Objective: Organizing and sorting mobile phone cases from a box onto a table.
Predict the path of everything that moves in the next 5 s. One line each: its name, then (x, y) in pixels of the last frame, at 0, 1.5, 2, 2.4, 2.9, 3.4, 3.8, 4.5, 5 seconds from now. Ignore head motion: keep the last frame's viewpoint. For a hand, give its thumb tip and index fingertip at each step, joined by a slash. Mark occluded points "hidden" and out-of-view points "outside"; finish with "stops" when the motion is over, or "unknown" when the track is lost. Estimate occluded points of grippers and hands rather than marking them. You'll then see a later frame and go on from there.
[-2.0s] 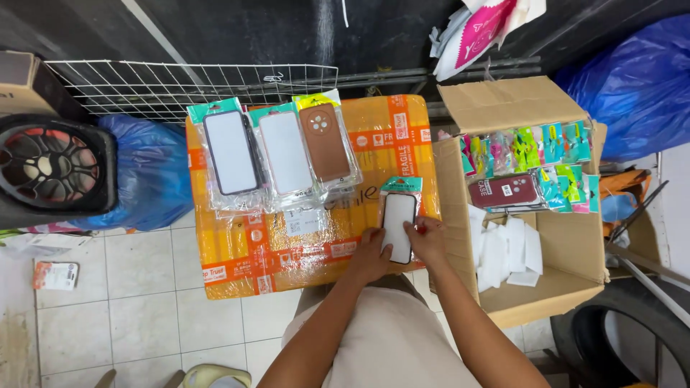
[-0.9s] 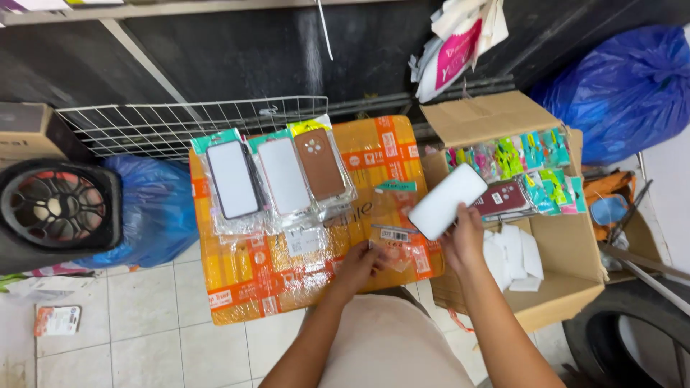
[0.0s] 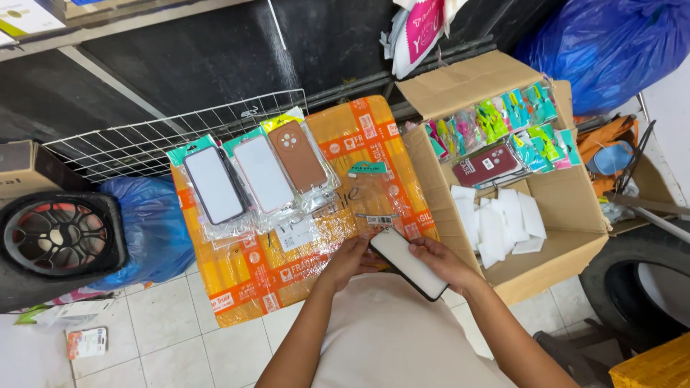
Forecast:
black phone case with white insert: (409, 264) (399, 259) (382, 247) (366, 234) (346, 216) (373, 204) (378, 201) (519, 226) (474, 174)
clear sleeve with teal header: (373, 200) (389, 237) (377, 235) (366, 234) (345, 214) (374, 199) (379, 193) (531, 226) (477, 174)
left hand: (365, 236)/(377, 240) (382, 279)/(389, 280) unknown

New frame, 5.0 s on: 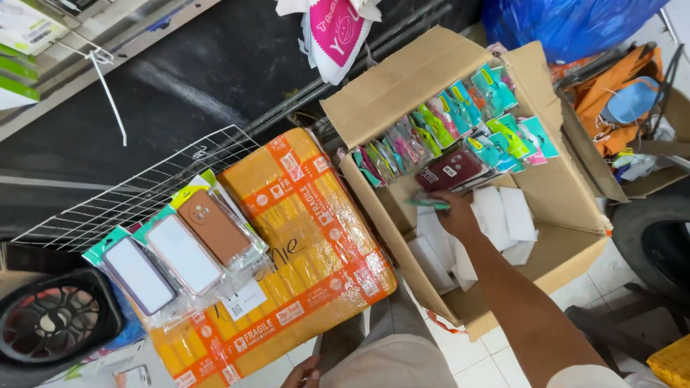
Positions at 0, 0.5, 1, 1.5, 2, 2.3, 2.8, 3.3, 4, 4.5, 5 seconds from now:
black phone case with white insert: (429, 202) (434, 179) (434, 174) (439, 185) stops
clear sleeve with teal header: (431, 202) (440, 176) (440, 171) (446, 181) stops
brown phone case: (213, 226) (213, 226) (213, 226) (213, 226) (213, 226) (213, 226) (213, 226) (221, 238) (312, 257) (313, 282) (313, 281)
clear sleeve with yellow CASE header: (212, 223) (212, 223) (212, 223) (212, 223) (212, 223) (212, 223) (212, 223) (220, 232) (310, 252) (312, 277) (311, 277)
white foam insert: hidden hidden hidden hidden (440, 230) (397, 226) (222, 235) (215, 241) (310, 258) (310, 284) (310, 284)
stack of case packets with green header: hidden hidden hidden hidden hidden hidden hidden (227, 243) (309, 264) (306, 287) (315, 283)
left hand: (315, 368)/(314, 355) (320, 365)/(319, 351) (315, 375)/(312, 361) (274, 387)/(277, 375) outside/(236, 385) (211, 363)/(202, 349) (201, 294)/(176, 277) (199, 291)/(184, 274) (199, 289)/(183, 274) (203, 303)/(182, 289) (299, 328)/(288, 308)
right hand: (440, 209)/(436, 193) (433, 194)/(440, 192) (428, 205)/(441, 199) (405, 225)/(420, 211) (421, 250)/(434, 239) (387, 243)/(406, 223) (227, 240)/(237, 205) (205, 252)/(228, 233) (302, 269)/(327, 252) (306, 293)/(324, 266) (321, 285)/(331, 274)

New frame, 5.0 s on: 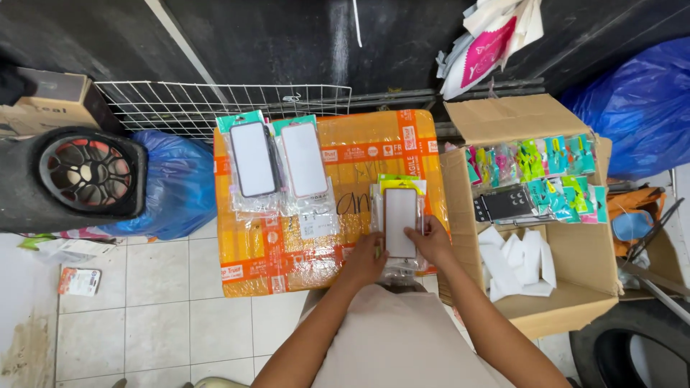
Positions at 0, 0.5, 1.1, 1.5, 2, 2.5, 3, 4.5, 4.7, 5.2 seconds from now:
brown phone case: (401, 223) (418, 207) (447, 200) (434, 190) (428, 182) (455, 167) (412, 263) (415, 276) (413, 277) (418, 264)
clear sleeve with yellow CASE header: (401, 220) (407, 214) (434, 213) (421, 205) (410, 203) (393, 204) (374, 172) (405, 200) (408, 205) (393, 190)
white foam insert: (401, 223) (418, 207) (446, 199) (434, 190) (428, 181) (455, 167) (412, 262) (414, 274) (412, 275) (417, 263)
left hand: (385, 252)/(379, 234) (396, 246)/(388, 245) (412, 263)/(412, 258) (401, 263)/(389, 237) (387, 251)/(398, 242) (375, 237)/(381, 231) (373, 226)/(374, 218) (381, 239)/(381, 232) (383, 237)/(384, 235) (395, 242)/(398, 238)
right hand: (405, 230)/(413, 226) (430, 215)/(425, 216) (458, 210)/(447, 208) (448, 199)/(437, 196) (444, 188)/(438, 182) (467, 179)/(458, 178) (425, 251)/(415, 251) (428, 267)/(422, 264) (426, 269)/(418, 266) (436, 262)/(429, 255)

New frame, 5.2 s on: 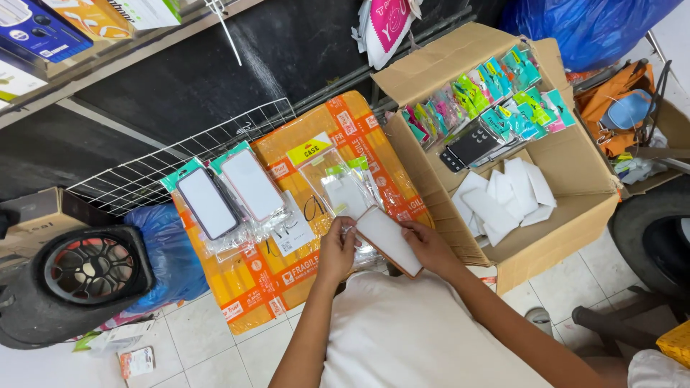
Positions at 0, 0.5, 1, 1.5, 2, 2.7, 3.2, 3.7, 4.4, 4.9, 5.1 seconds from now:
brown phone case: (388, 241) (390, 249) (389, 254) (365, 216) (355, 211) (345, 181) (349, 199) (346, 196) (348, 201) (349, 201) (354, 188)
clear sleeve with yellow CASE header: (332, 183) (356, 195) (369, 226) (356, 219) (349, 215) (335, 179) (341, 196) (341, 189) (342, 193) (345, 191) (352, 177)
white foam insert: (388, 240) (389, 250) (385, 256) (355, 217) hidden hidden hidden (339, 193) (343, 198) (347, 197) (356, 182)
left hand: (354, 230)/(355, 226) (364, 245)/(359, 230) (371, 283)/(370, 267) (338, 248)/(337, 222) (323, 225)/(317, 211) (312, 184)/(305, 184) (318, 197)/(316, 200) (330, 216)/(327, 220) (333, 218)/(333, 226) (334, 218)/(331, 229) (354, 208)/(352, 215)
right hand: (402, 234)/(399, 229) (404, 229)/(403, 220) (408, 261)/(406, 272) (390, 203)/(378, 212) (381, 200)/(375, 212) (356, 171)/(352, 167) (363, 186)/(360, 184) (367, 211)/(368, 212) (369, 212)/(372, 218) (378, 211)/(374, 215) (398, 198)/(392, 199)

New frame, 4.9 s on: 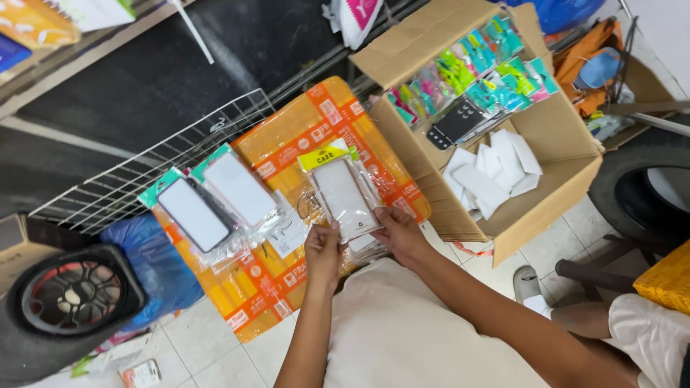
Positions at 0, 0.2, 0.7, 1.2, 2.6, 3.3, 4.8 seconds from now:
brown phone case: (345, 198) (357, 185) (508, 142) (459, 117) (454, 135) stops
clear sleeve with yellow CASE header: (341, 191) (350, 178) (510, 143) (463, 116) (467, 128) stops
white foam insert: (345, 198) (355, 185) hidden hidden hidden hidden hidden
clear phone case with white insert: hidden hidden (338, 219) (338, 219) (350, 210) (362, 193) (412, 233)
clear sleeve with holographic header: hidden hidden (337, 213) (337, 213) (348, 206) (355, 206) (343, 185)
left hand: (334, 223)/(332, 234) (358, 215)/(356, 223) (456, 229)/(454, 208) (355, 288)/(347, 279) (355, 241)/(339, 225) (368, 263)/(358, 261) (378, 238)/(373, 234)
right hand: (379, 209)/(375, 214) (400, 197)/(394, 198) (494, 158)/(501, 153) (458, 131)/(457, 131) (360, 208)/(362, 181) (367, 188)/(367, 180) (413, 216)/(407, 212)

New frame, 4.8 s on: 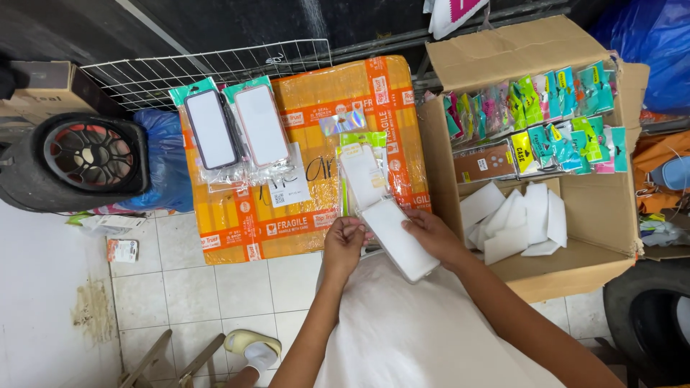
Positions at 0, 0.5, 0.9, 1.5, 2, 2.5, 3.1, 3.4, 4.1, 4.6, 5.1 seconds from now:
clear phone case with white insert: (400, 239) (393, 243) (391, 229) (367, 192) (367, 177) (355, 182) (371, 206) (376, 198) (356, 182) (359, 173) (350, 174)
clear sleeve with holographic header: (356, 167) (363, 176) (370, 182) (366, 179) (366, 171) (356, 182) (371, 203) (369, 191) (355, 176) (357, 168) (349, 169)
left hand: (362, 229)/(360, 223) (366, 242)/(364, 237) (366, 245)/(359, 238) (360, 234)/(342, 214) (348, 229)/(324, 210) (348, 218)/(331, 207) (351, 215)/(340, 199) (357, 239)/(348, 226) (330, 145)/(322, 145) (354, 209)/(350, 209) (347, 207)/(342, 215)
right hand: (404, 223)/(401, 217) (411, 227)/(404, 234) (416, 229)/(409, 234) (397, 211)/(391, 219) (393, 196)/(385, 203) (383, 190)/(371, 202) (388, 195)/(387, 187) (418, 209)/(417, 202) (376, 132)/(373, 128) (387, 197)/(384, 195) (378, 194)/(387, 201)

